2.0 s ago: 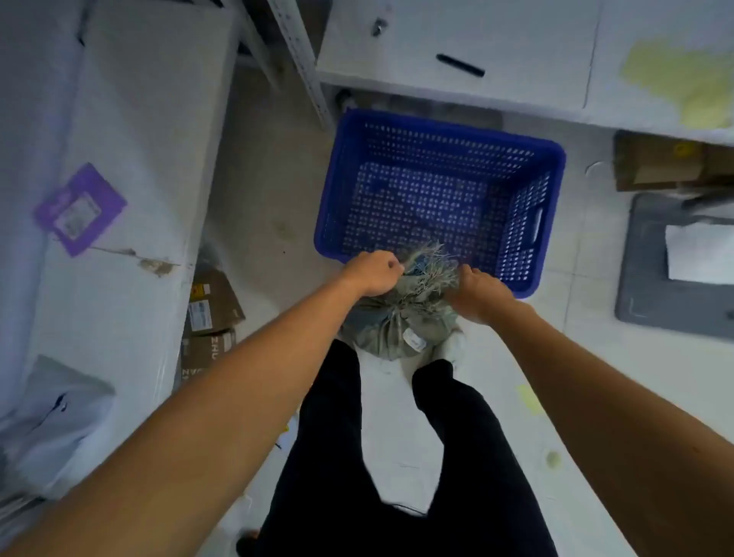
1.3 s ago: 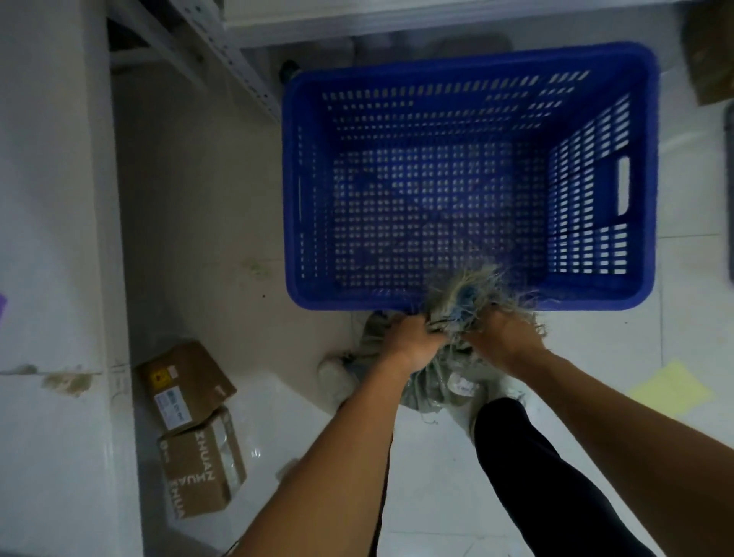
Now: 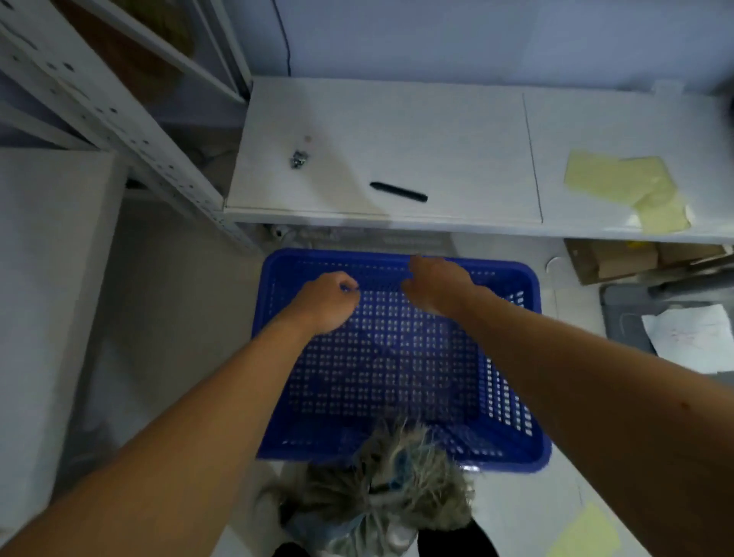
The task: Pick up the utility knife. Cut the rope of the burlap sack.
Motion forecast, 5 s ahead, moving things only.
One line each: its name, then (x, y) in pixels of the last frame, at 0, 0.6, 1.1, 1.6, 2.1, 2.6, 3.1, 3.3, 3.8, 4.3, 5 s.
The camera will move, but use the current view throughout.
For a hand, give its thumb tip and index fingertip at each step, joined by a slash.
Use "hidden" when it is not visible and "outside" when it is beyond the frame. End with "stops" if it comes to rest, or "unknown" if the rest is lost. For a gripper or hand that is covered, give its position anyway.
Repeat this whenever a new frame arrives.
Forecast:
black utility knife: (399, 192) (392, 192) (403, 203) (401, 240) outside outside outside outside (426, 525) outside hidden
gray-green burlap sack: (373, 500) (373, 500) (373, 500) (373, 500) (373, 500) (373, 500) (373, 500) (373, 500) (376, 518) (386, 528) outside
left hand: (360, 289)/(360, 284) (350, 234)/(352, 237) (350, 247)/(348, 267) (330, 293)/(344, 311) outside outside outside outside (408, 541)/(358, 484) (399, 526)/(390, 516) unknown
right hand: (407, 279)/(414, 268) (409, 208)/(412, 193) (421, 216)/(426, 211) (423, 269)/(438, 270) outside outside outside outside (422, 524)/(432, 529) (426, 546)/(438, 553) unknown

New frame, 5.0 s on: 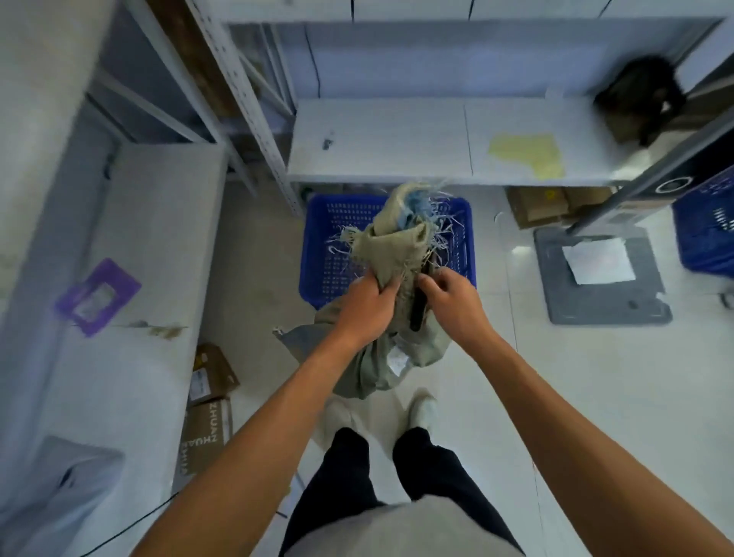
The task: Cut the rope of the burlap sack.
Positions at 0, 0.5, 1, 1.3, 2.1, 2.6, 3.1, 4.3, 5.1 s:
black utility knife: (420, 301) (497, 223) (508, 132) (597, 80) (439, 226) (435, 233) (417, 258) (424, 222) (423, 240)
gray-green burlap sack: (384, 327) (379, 262) (393, 281) (401, 271) (391, 298) (388, 321) (373, 338) (378, 311) (384, 311)
thin white tie cord: hidden hidden hidden hidden hidden hidden hidden (351, 213) (361, 202)
left hand: (400, 269)/(397, 270) (339, 148)/(354, 167) (473, 56)/(442, 114) (425, 160)/(425, 113) (353, 143)/(334, 160) (408, 217)/(412, 196) (406, 260)/(368, 306) (386, 218)/(372, 265) (388, 218)/(401, 252)
right hand: (419, 274)/(426, 294) (471, 239)/(466, 249) (481, 138)/(445, 116) (514, 110)/(502, 48) (401, 227)/(425, 251) (388, 251)/(407, 258) (377, 291)/(392, 267) (428, 249)/(412, 244) (407, 229)/(408, 245)

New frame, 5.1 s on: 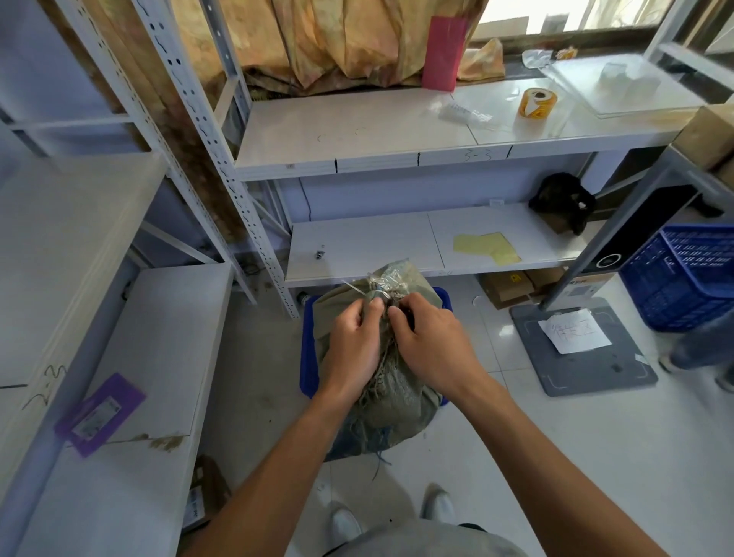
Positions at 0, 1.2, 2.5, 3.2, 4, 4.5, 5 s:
black utility knife: (404, 310) (394, 304) (386, 262) (392, 254) (402, 266) (384, 278) (381, 262)
gray-green burlap sack: (382, 385) (382, 398) (388, 381) (381, 365) (360, 373) (365, 369) (382, 383)
thin white tie cord: (357, 288) (350, 293) (345, 271) (343, 251) (326, 271) (329, 266) (334, 261)
left hand: (377, 297)/(389, 320) (377, 302)/(379, 333) (371, 273)/(387, 296) (375, 257)/(361, 289) (355, 282)/(347, 313) (361, 276)/(355, 307) (373, 264)/(368, 297)
right hand: (391, 303)/(393, 315) (393, 299)/(406, 310) (385, 259)/(400, 273) (385, 251)/(403, 251) (385, 262)/(403, 261) (373, 274)/(392, 275) (387, 259)/(396, 271)

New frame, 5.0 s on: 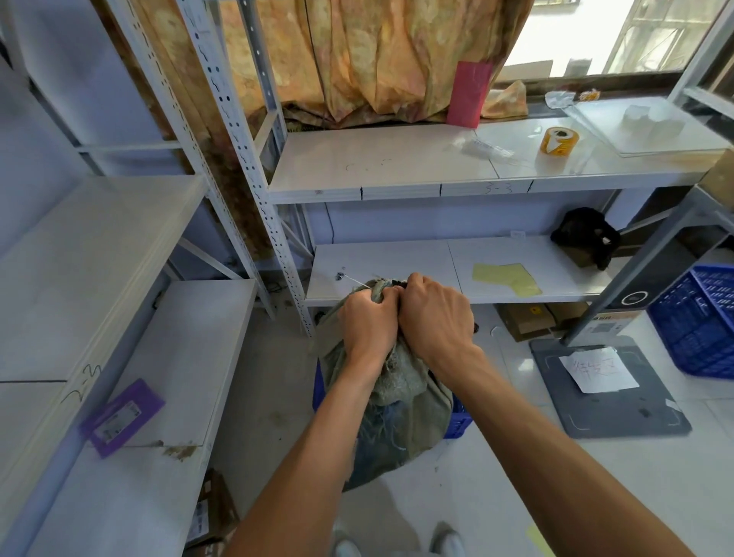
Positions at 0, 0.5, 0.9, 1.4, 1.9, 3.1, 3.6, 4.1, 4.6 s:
black utility knife: (400, 285) (416, 219) (425, 278) (433, 280) (417, 301) (389, 334) (409, 320) (388, 357) (382, 337)
gray-green burlap sack: (396, 402) (422, 394) (414, 394) (398, 384) (391, 397) (390, 428) (382, 428) (361, 420) (365, 406)
thin white tie cord: (357, 281) (370, 286) (382, 290) (369, 282) (365, 288) (378, 339) (397, 343) (381, 391) hidden
left hand: (392, 286)/(387, 318) (405, 296)/(401, 321) (407, 294)/(399, 324) (401, 284)/(377, 321) (382, 287)/(371, 325) (390, 380)/(384, 369) (379, 388)/(360, 380) (371, 373)/(361, 362) (370, 350)/(358, 344)
right hand: (407, 282)/(415, 294) (415, 215)/(433, 225) (423, 281)/(427, 276) (428, 291)/(419, 296) (412, 320)/(402, 308) (383, 346)/(388, 355) (411, 335)/(411, 324) (387, 367)/(399, 370) (369, 347)/(368, 348)

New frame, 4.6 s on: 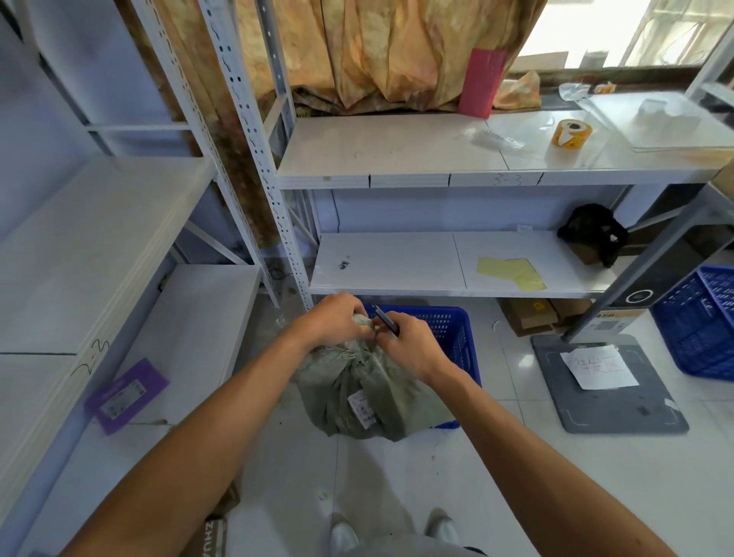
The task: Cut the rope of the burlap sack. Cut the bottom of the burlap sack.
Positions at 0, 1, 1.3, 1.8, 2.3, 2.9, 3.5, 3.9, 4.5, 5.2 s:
black utility knife: (388, 322) (406, 299) (405, 302) (439, 283) (454, 248) (450, 237) (442, 250) (445, 247) (450, 304) (472, 286)
gray-green burlap sack: (369, 388) (351, 378) (360, 380) (380, 344) (421, 292) (424, 290) (415, 300) (423, 286) (413, 273) (411, 271)
left hand: (375, 334)/(364, 328) (294, 271)/(328, 295) (371, 317)/(372, 306) (340, 268)/(345, 258) (415, 247)/(387, 236) (431, 213)/(417, 245) (405, 218)/(405, 230) (421, 201)/(417, 220) (408, 182)/(413, 189) (368, 175)/(376, 182)
right hand: (374, 331)/(373, 332) (388, 308)/(378, 311) (386, 305)/(376, 309) (424, 292)/(429, 293) (441, 256)/(443, 255) (442, 246)/(438, 252) (434, 256)/(430, 263) (436, 259)/(437, 263) (442, 297)/(445, 310) (475, 290)/(477, 289)

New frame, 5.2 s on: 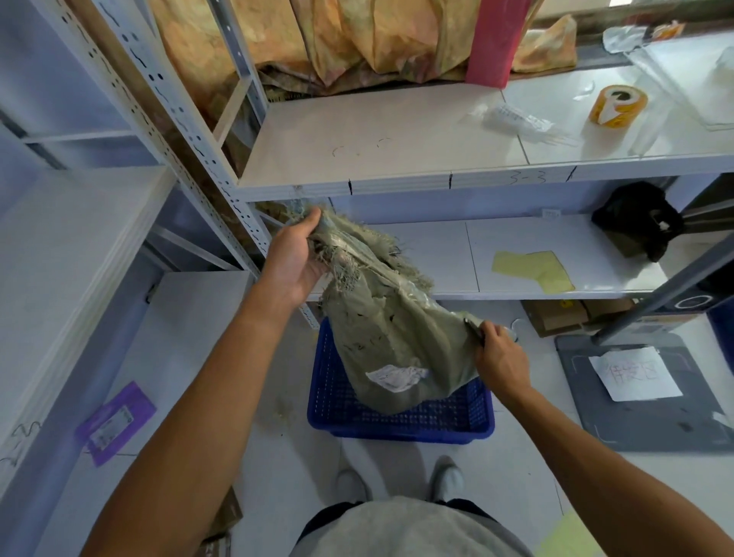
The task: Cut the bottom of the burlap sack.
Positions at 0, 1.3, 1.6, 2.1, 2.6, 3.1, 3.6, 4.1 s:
black utility knife: (475, 331) (450, 314) (434, 323) (408, 318) (455, 323) (459, 347) (442, 314) (449, 298)
gray-green burlap sack: (390, 327) (413, 358) (411, 363) (418, 362) (422, 353) (415, 342) (394, 333) (402, 330)
left hand: (319, 214)/(334, 219) (335, 338)/(336, 344) (343, 345)/(343, 346) (427, 351)/(421, 324) (417, 325)/(414, 332) (398, 308)/(403, 303) (369, 307)/(366, 312) (370, 302)/(377, 297)
right hand: (478, 337)/(481, 333) (455, 314)/(454, 310) (439, 325)/(435, 317) (416, 320)/(417, 315) (451, 329)/(459, 307) (440, 347)/(444, 353) (440, 317)/(435, 320) (448, 303)/(444, 307)

